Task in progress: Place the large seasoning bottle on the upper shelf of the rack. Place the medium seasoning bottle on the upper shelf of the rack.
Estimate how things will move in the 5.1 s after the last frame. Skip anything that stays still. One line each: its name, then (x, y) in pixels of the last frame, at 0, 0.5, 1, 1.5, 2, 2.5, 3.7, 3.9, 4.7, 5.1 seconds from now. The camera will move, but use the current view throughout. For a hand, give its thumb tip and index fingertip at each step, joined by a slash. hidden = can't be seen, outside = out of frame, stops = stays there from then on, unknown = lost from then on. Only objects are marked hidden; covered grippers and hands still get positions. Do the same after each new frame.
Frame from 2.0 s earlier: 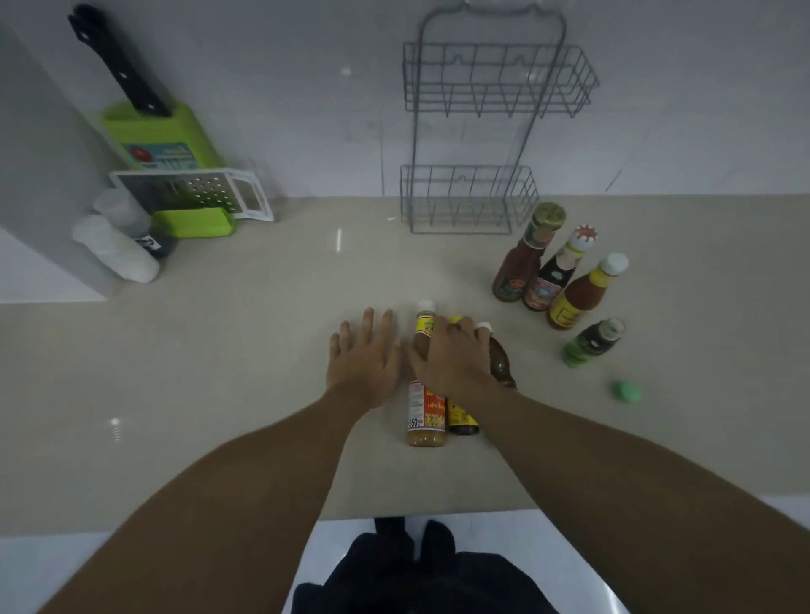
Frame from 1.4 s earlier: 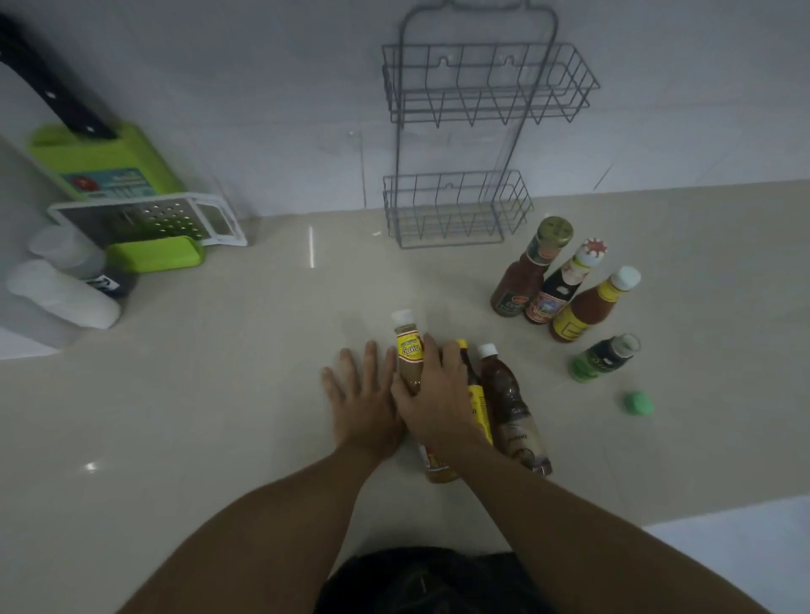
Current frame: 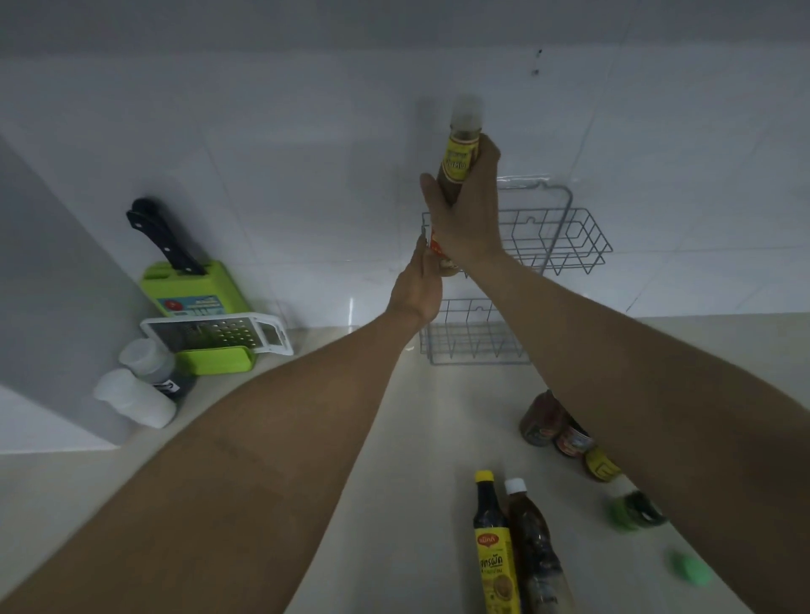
Maggi seasoning bottle with yellow cap: (494, 551) (494, 551) (494, 551) (489, 550) (484, 461) (523, 181) (493, 219) stops
dark brown plastic bottle with white cap: (534, 551) (534, 551) (534, 551) (534, 551) (534, 551) (534, 551) (534, 551) (534, 551) (519, 527) (544, 282)
left hand: (428, 248)/(429, 237) (429, 245)/(432, 234) (449, 430)/(432, 398) (456, 499)/(442, 467) (452, 447)/(428, 409) (434, 250)/(414, 227) (470, 362)/(438, 325) (485, 455)/(460, 411) (488, 494)/(473, 450) (452, 302)/(421, 275)
right hand: (429, 181)/(468, 146) (424, 236)/(458, 212) (464, 417)/(482, 399) (472, 512)/(504, 520) (467, 439)/(479, 425) (520, 152)/(540, 129) (489, 290)/(507, 273) (490, 419)/(504, 404) (491, 488)/(506, 464) (533, 248)/(549, 225)

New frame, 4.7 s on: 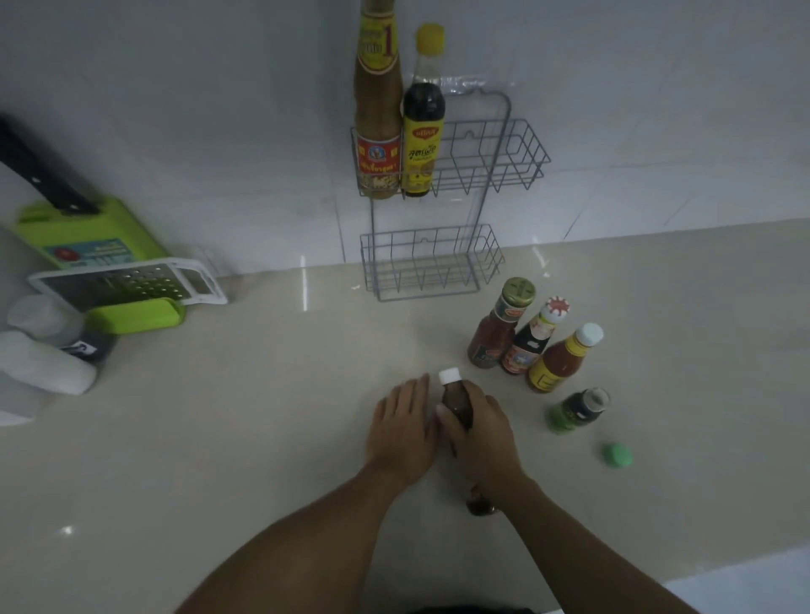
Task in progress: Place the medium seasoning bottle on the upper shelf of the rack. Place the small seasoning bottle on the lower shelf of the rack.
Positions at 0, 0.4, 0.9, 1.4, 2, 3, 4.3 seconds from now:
dark brown plastic bottle with white cap: (466, 437) (479, 166) (466, 84) (461, 107) stops
red chili sauce bottle with gold cap: (497, 325) (497, 325) (497, 325) (497, 325) (497, 325) (439, 328) (428, 350)
left hand: (437, 413)/(423, 376) (389, 223)/(353, 196) (376, 163)/(356, 140) (379, 165)/(358, 139) (451, 297)/(424, 251) (461, 336)/(450, 339) (452, 352)/(440, 359)
right hand: (440, 407)/(454, 384) (465, 145)/(482, 120) (456, 61)/(476, 38) (448, 85)/(463, 91) (477, 231)/(499, 217) (432, 257)/(462, 281) (431, 285)/(459, 303)

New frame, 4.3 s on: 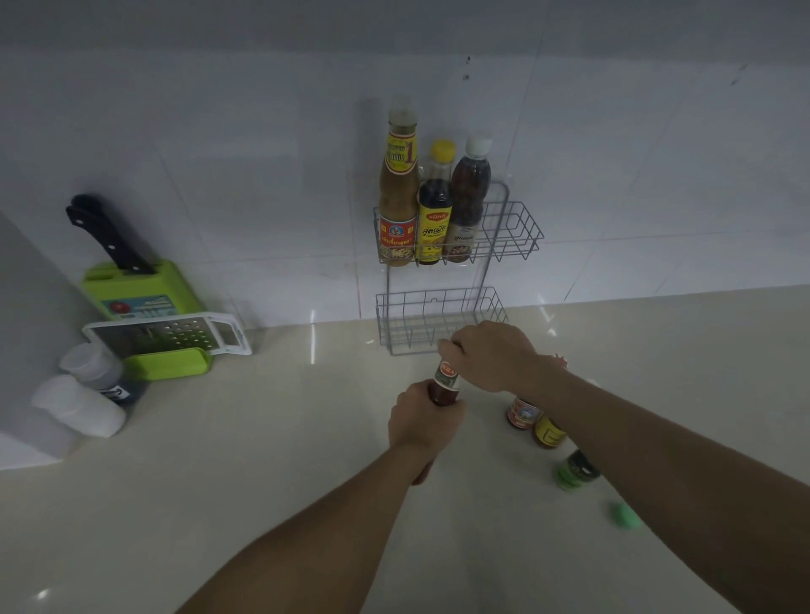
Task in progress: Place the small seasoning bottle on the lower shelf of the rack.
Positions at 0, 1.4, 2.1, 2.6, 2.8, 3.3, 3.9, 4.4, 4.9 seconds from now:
red chili sauce bottle with gold cap: (438, 403) (409, 299) (396, 307) stops
small dark sauce bottle with red-and-white cap: (525, 409) (525, 409) (525, 409) (525, 409) (525, 409) (550, 401) (519, 381) (498, 386) (494, 399)
left hand: (460, 405)/(449, 412) (401, 334)/(383, 322) (407, 343)/(397, 322) (427, 359)/(397, 337) (474, 380)/(450, 347) (542, 408)/(534, 375) (517, 386)/(505, 386) (502, 387)/(495, 387) (503, 401)/(494, 397)
right hand: (441, 342)/(467, 360) (404, 301)/(408, 284) (385, 301)/(395, 290) (409, 294)/(427, 273) (450, 297)/(463, 285) (531, 370)/(547, 364) (502, 324)/(515, 335) (468, 315)/(507, 334) (477, 322)/(508, 340)

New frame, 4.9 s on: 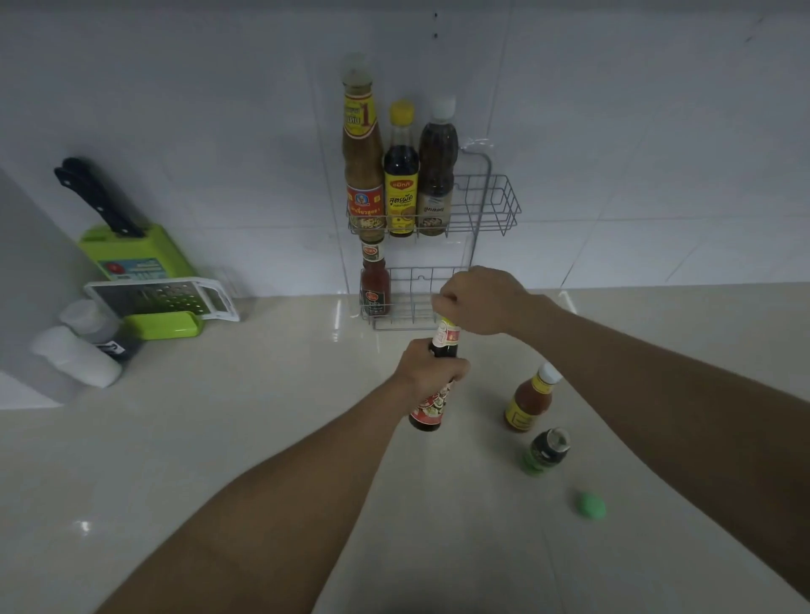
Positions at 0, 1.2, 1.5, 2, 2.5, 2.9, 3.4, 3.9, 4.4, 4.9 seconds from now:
small dark sauce bottle with red-and-white cap: (438, 371) (432, 331) (424, 273) (408, 275) (400, 281) stops
small orange sauce bottle with yellow label and white cap: (532, 399) (532, 399) (532, 399) (532, 399) (532, 399) (532, 399) (531, 398) (518, 386) (476, 373) (464, 381)
left hand: (460, 377)/(452, 372) (456, 335)/(445, 323) (430, 323)/(397, 299) (403, 318)/(371, 295) (398, 324)/(365, 296) (407, 340)/(374, 320) (529, 420)/(521, 374) (533, 407)/(522, 378) (497, 390)/(481, 378) (486, 400)/(476, 385)
right hand: (437, 295)/(467, 314) (422, 320)/(426, 314) (418, 272)/(422, 263) (403, 275)/(409, 262) (393, 276)/(401, 272) (411, 279)/(423, 261) (499, 339)/(512, 335) (507, 329)/(535, 363) (466, 306)/(497, 329) (451, 313)/(491, 337)

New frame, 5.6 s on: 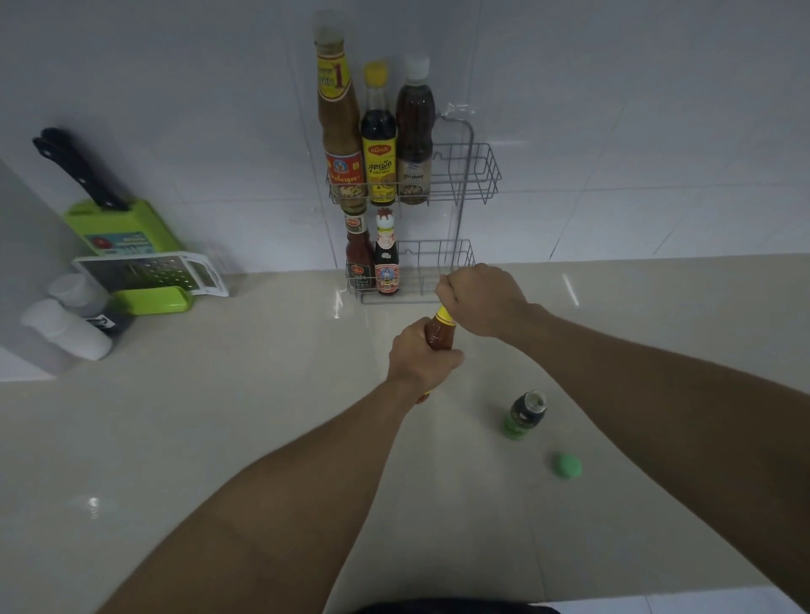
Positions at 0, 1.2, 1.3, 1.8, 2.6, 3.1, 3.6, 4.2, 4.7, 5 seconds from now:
small orange sauce bottle with yellow label and white cap: (435, 342) (419, 241) (418, 246) (412, 254) stops
small dark bottle with green label: (524, 414) (524, 414) (524, 414) (524, 414) (524, 414) (524, 412) (523, 409) (476, 341) (465, 316) (454, 312)
green bottle cap: (568, 465) (568, 465) (568, 465) (568, 465) (568, 465) (568, 465) (557, 432) (492, 312) (478, 300) (466, 282)
left hand: (459, 357)/(445, 347) (405, 294)/(362, 262) (401, 293)/(362, 267) (397, 285)/(353, 265) (454, 349)/(438, 313) (533, 439)/(535, 400) (534, 428)/(526, 415) (485, 358)/(481, 348) (474, 333)/(479, 314) (467, 329)/(463, 313)
right hand: (450, 285)/(458, 293) (409, 246)/(416, 232) (408, 250)/(415, 238) (403, 245)/(413, 244) (435, 253)/(446, 234) (541, 382)/(553, 374) (542, 434)/(546, 429) (482, 324)/(481, 313) (462, 288)/(497, 311) (445, 286)/(465, 289)

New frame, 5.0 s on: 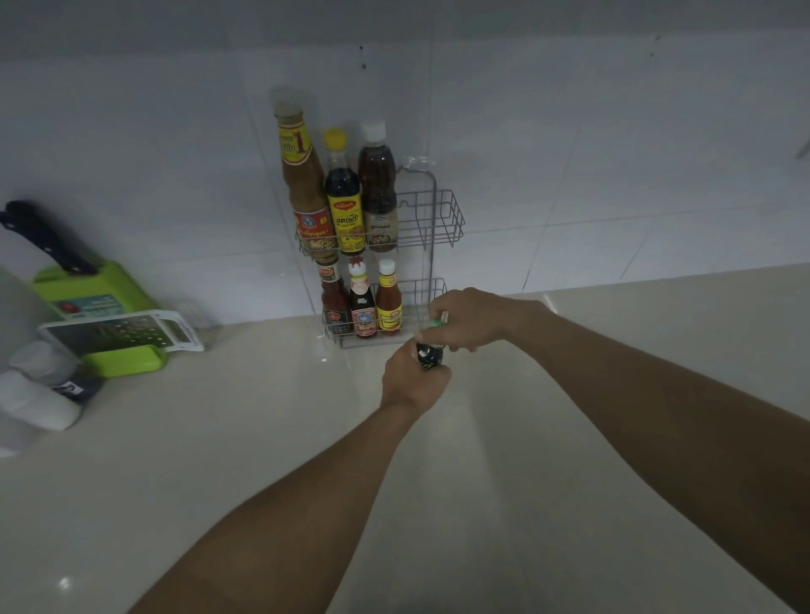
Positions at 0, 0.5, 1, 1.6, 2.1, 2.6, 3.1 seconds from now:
small dark bottle with green label: (429, 356) (427, 359) (437, 358) (438, 367) (426, 300) (412, 303) (415, 307)
green bottle cap: (437, 328) (432, 345) (441, 325) (444, 337) (436, 280) (414, 284) (417, 289)
left hand: (443, 372)/(439, 356) (441, 375)/(439, 357) (455, 376)/(449, 366) (445, 381)/(445, 366) (419, 344)/(379, 313) (369, 330)/(322, 314) (358, 343)/(327, 314)
right hand: (417, 333)/(437, 333) (412, 337)/(441, 347) (420, 318)/(450, 335) (432, 330)/(456, 348) (416, 299)/(431, 286) (402, 302)/(415, 287) (394, 321)/(415, 312)

